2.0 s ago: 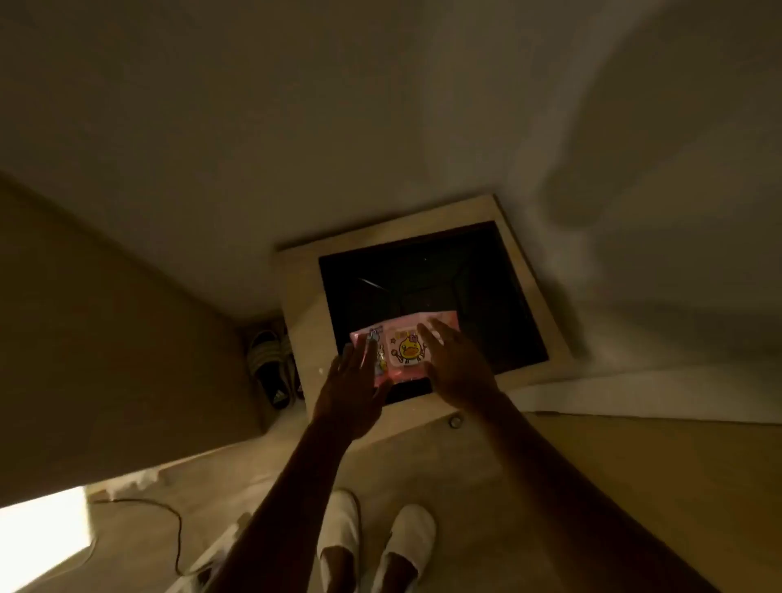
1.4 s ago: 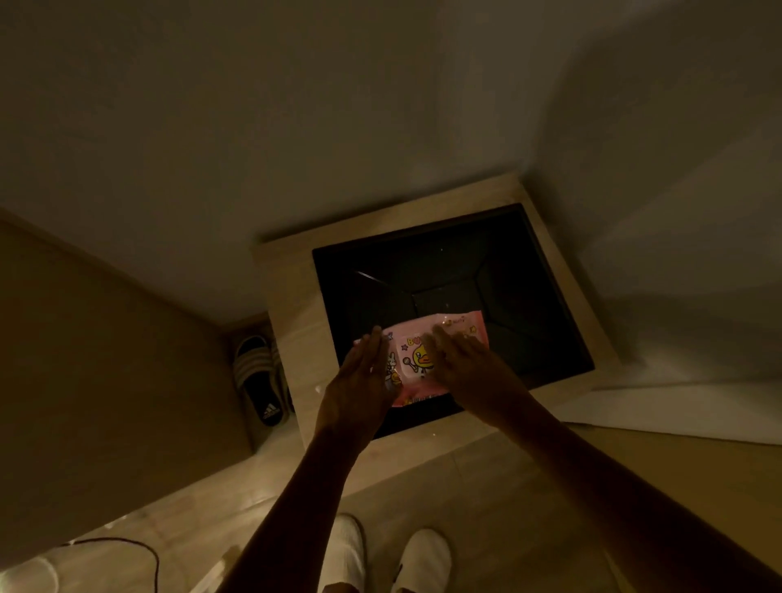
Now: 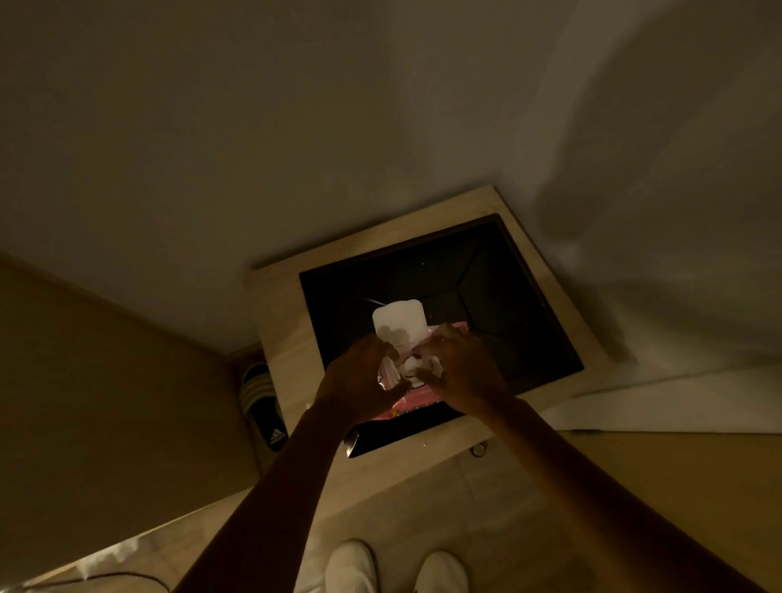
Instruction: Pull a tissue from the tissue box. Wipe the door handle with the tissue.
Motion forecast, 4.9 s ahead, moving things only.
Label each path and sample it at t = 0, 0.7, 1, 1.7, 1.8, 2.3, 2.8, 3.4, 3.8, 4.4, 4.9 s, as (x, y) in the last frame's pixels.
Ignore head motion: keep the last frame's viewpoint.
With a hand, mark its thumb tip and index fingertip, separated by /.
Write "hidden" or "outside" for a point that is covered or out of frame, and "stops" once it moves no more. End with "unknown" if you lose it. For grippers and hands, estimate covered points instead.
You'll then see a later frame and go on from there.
pink tissue pack with white flip lid: (417, 372) (429, 368) (443, 367) (431, 376) (431, 376) (431, 376) (431, 376) hidden hidden hidden hidden
white tissue: (415, 367) (456, 352) (552, 353) hidden hidden hidden hidden hidden hidden hidden hidden
left hand: (409, 382)/(397, 351) (416, 387)/(399, 345) (478, 400)/(456, 347) unknown
right hand: (415, 368)/(416, 350) (479, 321)/(474, 330) (565, 314)/(559, 324) unknown

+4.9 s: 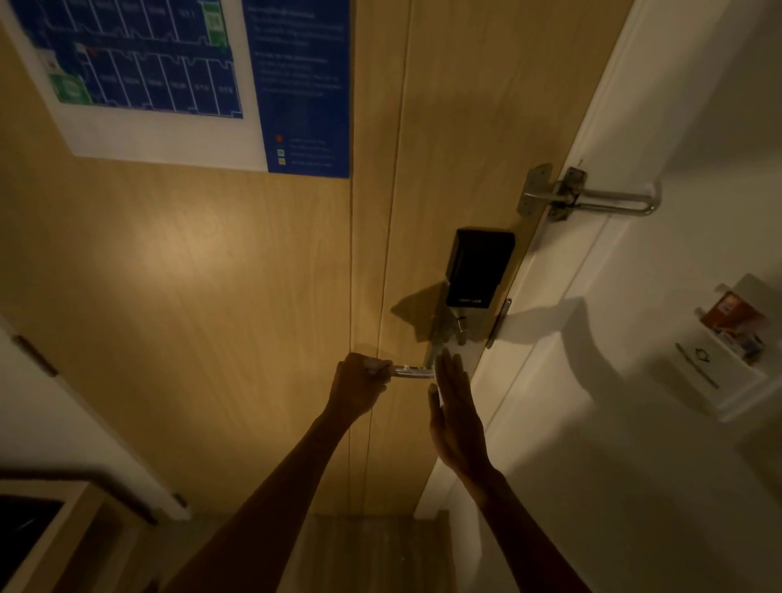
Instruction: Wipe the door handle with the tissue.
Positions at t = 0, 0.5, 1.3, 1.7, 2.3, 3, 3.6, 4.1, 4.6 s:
white tissue: (447, 359) (435, 355) (439, 383) (450, 378) (472, 375) (438, 367) (426, 360) (406, 372) (420, 373)
right hand: (433, 385)/(442, 353) (425, 360)/(418, 349) (431, 383)/(429, 359) (452, 382)/(454, 361) (477, 360)/(481, 357) (424, 396)/(424, 369) (422, 350)/(421, 342) (398, 371)/(401, 360) (420, 377)/(414, 370)

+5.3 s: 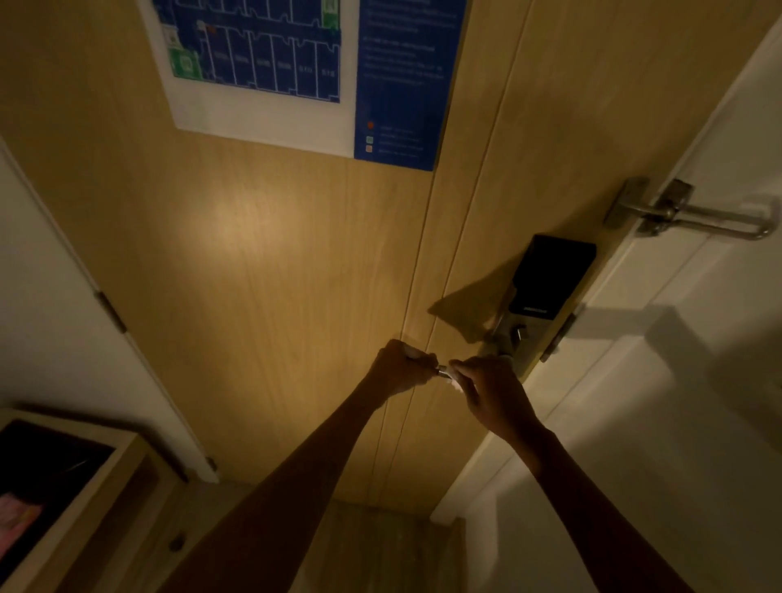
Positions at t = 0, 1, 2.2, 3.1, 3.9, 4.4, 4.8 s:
left hand: (436, 368)/(432, 368) (409, 327)/(436, 368) (411, 321)/(435, 371) (406, 314)/(437, 370) (408, 317)/(437, 370) (407, 322)/(436, 373) (406, 324)/(435, 373)
right hand: (454, 377)/(450, 365) (440, 375)/(442, 360) (455, 376)/(455, 374) (446, 377)/(448, 360) (439, 386)/(445, 364) stops

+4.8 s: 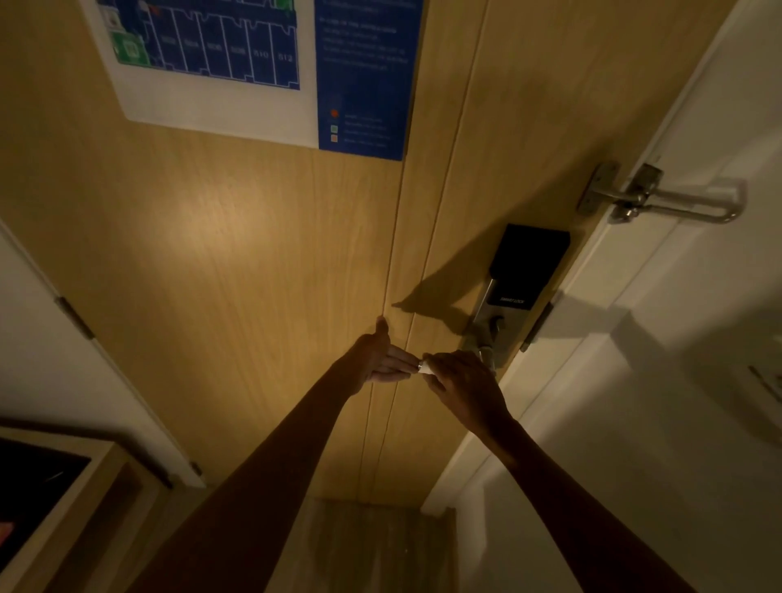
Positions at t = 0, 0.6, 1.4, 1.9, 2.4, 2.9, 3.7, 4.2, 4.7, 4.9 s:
white tissue: (425, 368) (426, 369) (435, 367) (426, 366) (459, 369) (434, 368) (491, 370) (475, 377) stops
right hand: (426, 380)/(430, 359) (421, 361)/(426, 361) (427, 373)/(429, 360) (418, 368)/(419, 362) (454, 377)/(454, 365) (437, 385)/(436, 359) (486, 375)/(492, 360) (489, 378)/(477, 371) (496, 382)/(488, 377) (489, 370)/(489, 370)

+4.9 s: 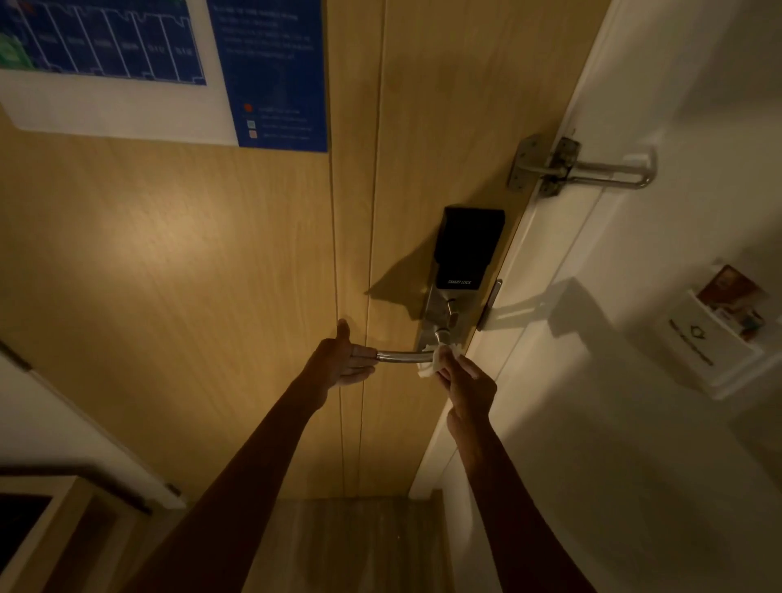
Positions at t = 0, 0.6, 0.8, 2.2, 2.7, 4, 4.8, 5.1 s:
white tissue: (436, 362) (450, 359) (436, 343) (411, 357) (405, 358) (384, 359) (379, 357) (398, 360)
right hand: (447, 353)/(447, 352) (444, 374)/(445, 351) (430, 367)/(426, 342) (414, 364)/(417, 352) (403, 366)/(402, 353) (386, 362)/(383, 351) (376, 361)/(376, 356) (396, 365)/(393, 346)

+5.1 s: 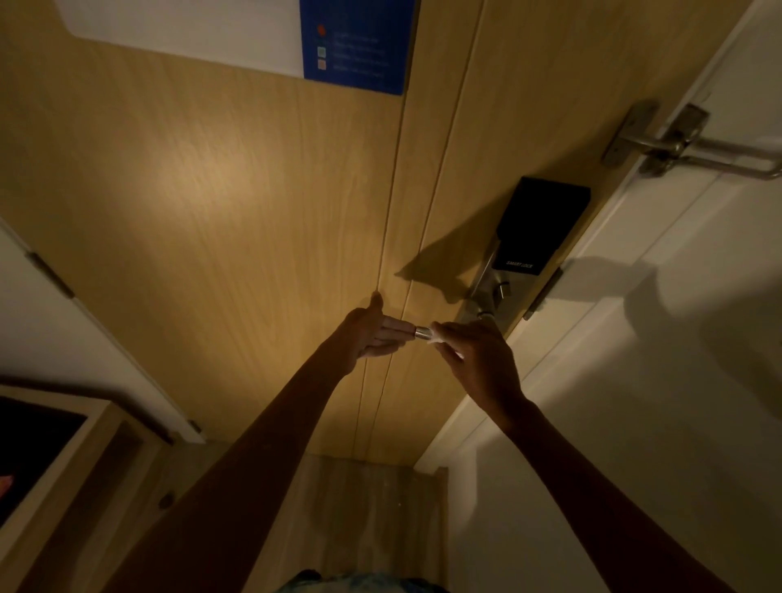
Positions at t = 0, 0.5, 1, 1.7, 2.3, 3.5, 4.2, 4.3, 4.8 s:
white tissue: (437, 339) (425, 334) (447, 340) (425, 333) (439, 332) (440, 347) (426, 334) (418, 335) (429, 339)
left hand: (377, 294)/(412, 333) (381, 293)/(413, 332) (384, 294)/(414, 333) (379, 291)/(414, 331) (375, 286)/(414, 332) (388, 294)/(413, 331) (396, 300)/(413, 329) (396, 299)/(412, 330) (387, 294)/(414, 331)
right hand: (435, 344)/(433, 324) (422, 340)/(420, 325) (446, 339)/(447, 325) (423, 343)/(423, 322) (433, 325)/(434, 313) (435, 335)/(440, 329) (423, 348)/(428, 330) (419, 348)/(424, 328) (424, 336)/(429, 330)

